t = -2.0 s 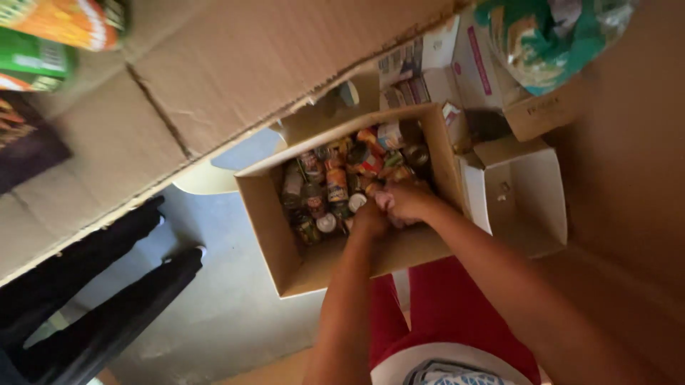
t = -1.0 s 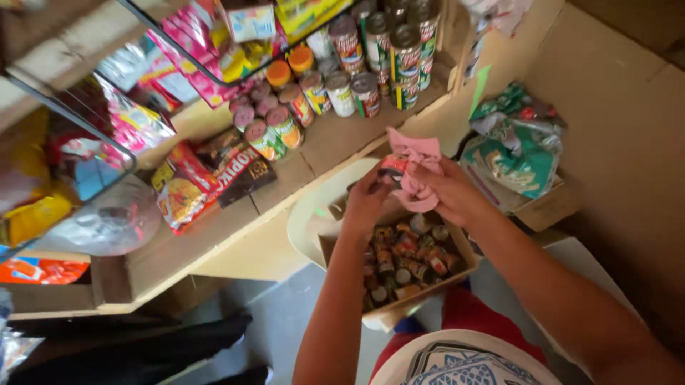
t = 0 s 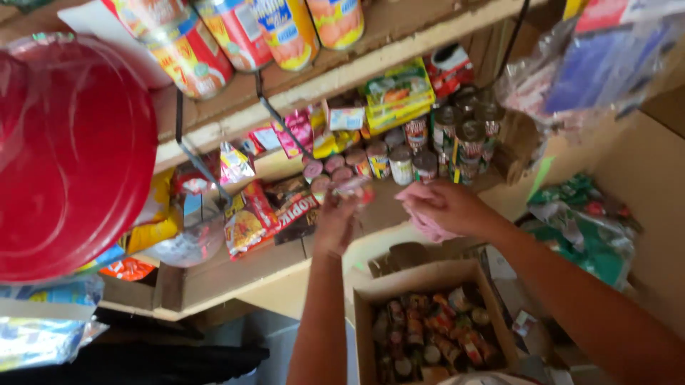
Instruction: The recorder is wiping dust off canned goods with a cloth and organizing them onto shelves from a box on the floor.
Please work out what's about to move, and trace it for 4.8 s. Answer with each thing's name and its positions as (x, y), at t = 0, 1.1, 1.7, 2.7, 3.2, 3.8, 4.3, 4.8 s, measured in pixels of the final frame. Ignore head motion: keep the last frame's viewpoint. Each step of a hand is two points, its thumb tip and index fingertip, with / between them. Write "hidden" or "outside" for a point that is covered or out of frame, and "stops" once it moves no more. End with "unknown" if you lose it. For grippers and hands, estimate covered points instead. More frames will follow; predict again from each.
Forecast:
pink cloth: (425, 212) (374, 181) (452, 289) (436, 295) (470, 199) (493, 168) (535, 193) (537, 161)
short red-label can: (353, 192) hidden hidden hidden (358, 124) stops
short red-label can: hidden hidden hidden hidden (424, 217) (472, 201) (494, 206) (515, 222)
left hand: (359, 194)/(351, 180) (349, 137)/(341, 122) (428, 261)/(427, 251) (418, 291)/(420, 292) (417, 228)/(414, 211) (500, 247)/(478, 177) (536, 247)/(514, 165) (545, 262)/(509, 180)
right hand: (412, 209)/(405, 200) (365, 173)/(363, 157) (430, 274)/(436, 283) (432, 292)/(434, 292) (458, 201)/(461, 180) (491, 167)/(469, 165) (536, 164)/(501, 160) (542, 128)/(518, 129)

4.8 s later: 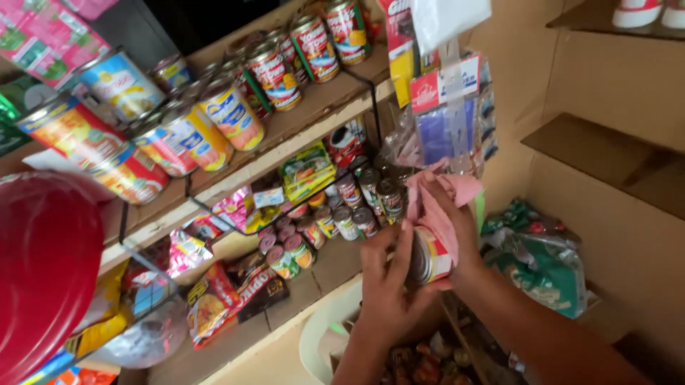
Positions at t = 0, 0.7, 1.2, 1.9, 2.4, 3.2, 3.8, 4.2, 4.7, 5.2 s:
pink cloth: (439, 205) (348, 241) (343, 241) (347, 244) (372, 261) (397, 367) (393, 368) (397, 304) (400, 275) (435, 249)
short red-label can: (428, 257) (310, 219) hidden hidden hidden hidden hidden hidden (306, 197) (306, 197)
Young's Town sardine can: hidden hidden hidden hidden hidden hidden hidden (377, 310) (370, 282) (387, 243)
left hand: (452, 286)/(405, 225) (326, 220)/(311, 208) (320, 217)/(313, 211) (319, 217)/(306, 211) (331, 225)/(320, 226) (395, 373)/(386, 368) (388, 371)/(377, 367) (388, 316)/(377, 305) (384, 274)/(381, 260) (423, 248)/(389, 224)
right hand: (434, 181)/(420, 183) (356, 241)/(326, 207) (336, 227)/(330, 213) (341, 232)/(336, 227) (376, 260)/(351, 246) (390, 356)/(384, 362) (386, 368)/(383, 359) (389, 295)/(385, 297) (393, 255)/(381, 244) (429, 224)/(418, 217)

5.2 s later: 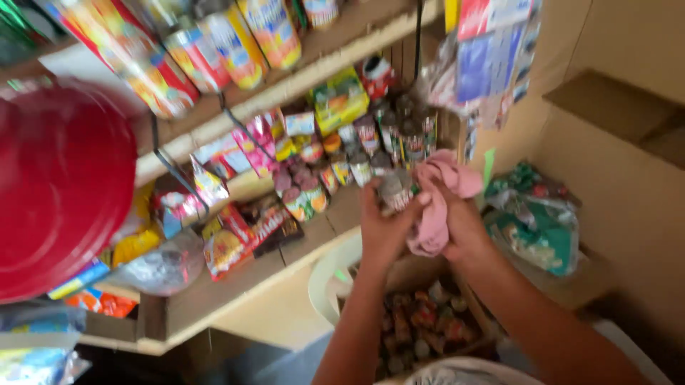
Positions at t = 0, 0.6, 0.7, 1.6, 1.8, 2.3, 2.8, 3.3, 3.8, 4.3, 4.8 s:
pink cloth: (437, 201) (452, 141) (438, 113) (364, 59) (365, 56) (435, 95) (451, 198) (435, 265) (436, 294) (443, 301) (434, 282)
Young's Town sardine can: (395, 191) (403, 113) (399, 74) (325, 21) (328, 11) (317, 7) stops
blue and white can: (420, 273) (420, 273) (420, 273) (420, 273) (420, 273) (420, 273) (420, 273) (420, 273) (420, 273) (430, 284) (420, 277)
left hand: (429, 197)/(397, 176) (416, 128)/(381, 95) (423, 94)/(376, 54) (299, 62)/outside (335, 57)/outside (380, 66)/(346, 40) (427, 189)/(424, 178) (423, 241)/(408, 229) (391, 296)/(385, 291) (436, 297)/(425, 283) (440, 293)/(430, 282)
right hand: (433, 178)/(422, 172) (428, 151)/(430, 115) (406, 128)/(417, 74) (331, 46)/(344, 1) (334, 44)/(341, 1) (428, 35)/(422, 28) (463, 170)/(446, 167) (428, 232)/(418, 240) (428, 294)/(426, 285) (439, 306)/(434, 300) (431, 301)/(432, 282)

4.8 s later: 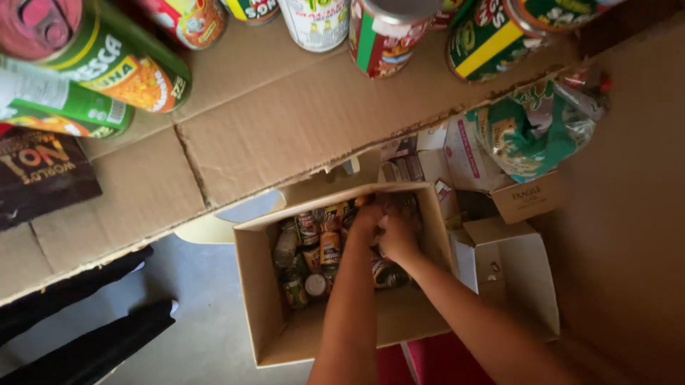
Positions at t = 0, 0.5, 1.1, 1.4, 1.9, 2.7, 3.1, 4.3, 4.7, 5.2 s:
pink cloth: (395, 223) (402, 239) outside hidden hidden outside hidden hidden hidden hidden
blue and white can: (377, 216) (363, 237) outside hidden hidden hidden hidden hidden hidden hidden
left hand: (392, 207)/(383, 186) (341, 211)/(364, 207) outside/(413, 344) unknown
right hand: (379, 226)/(387, 200) (381, 267)/(391, 218) outside unknown

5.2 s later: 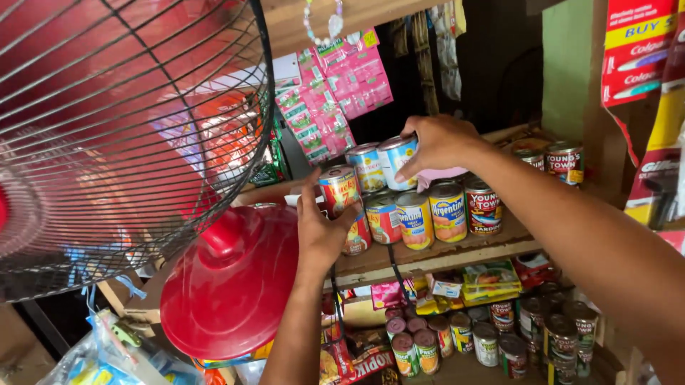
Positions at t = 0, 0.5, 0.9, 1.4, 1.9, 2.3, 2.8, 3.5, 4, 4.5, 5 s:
pink cloth: (439, 175) (452, 171) (452, 166) (434, 154) (478, 346) outside outside outside outside (547, 382) (535, 258)
yellow Argentina meat loaf can: hidden hidden hidden hidden hidden hidden hidden outside outside (504, 378) (510, 231)
left hand: (357, 208)/(314, 170) (357, 206)/(313, 173) (361, 209)/(310, 178) (387, 187)/(350, 164) (445, 322)/(447, 323) outside outside outside outside outside/(481, 338) (545, 254)/(474, 194)
right hand: (403, 183)/(410, 137) (414, 171)/(405, 137) (422, 162)/(420, 129) (411, 129)/(422, 126) (468, 333)/(463, 325) outside outside outside outside outside/(526, 375) (501, 280)/(496, 256)

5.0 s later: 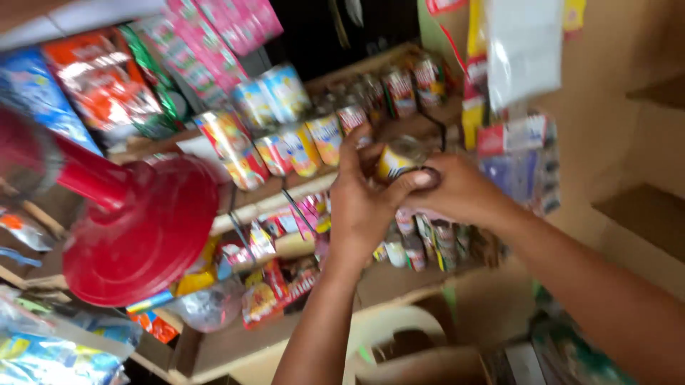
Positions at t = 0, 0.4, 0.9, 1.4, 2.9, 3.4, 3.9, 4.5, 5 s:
pink cloth: (426, 182) (404, 99) (362, 105) (373, 95) (366, 162) (451, 363) outside outside (449, 369)
yellow Argentina meat loaf can: (400, 160) (360, 63) (322, 89) (323, 91) hidden hidden hidden hidden hidden
left hand: (421, 177)/(364, 130) (298, 146)/(285, 123) (317, 147)/(296, 124) (325, 145)/(307, 125) (333, 183)/(331, 173) (407, 352)/(405, 343) outside outside (448, 384)/(429, 363)
right hand: (398, 205)/(398, 184) (358, 91)/(367, 79) (326, 112)/(348, 101) (334, 106)/(352, 89) (346, 179)/(357, 157) (436, 344)/(437, 350) outside outside (429, 355)/(424, 360)

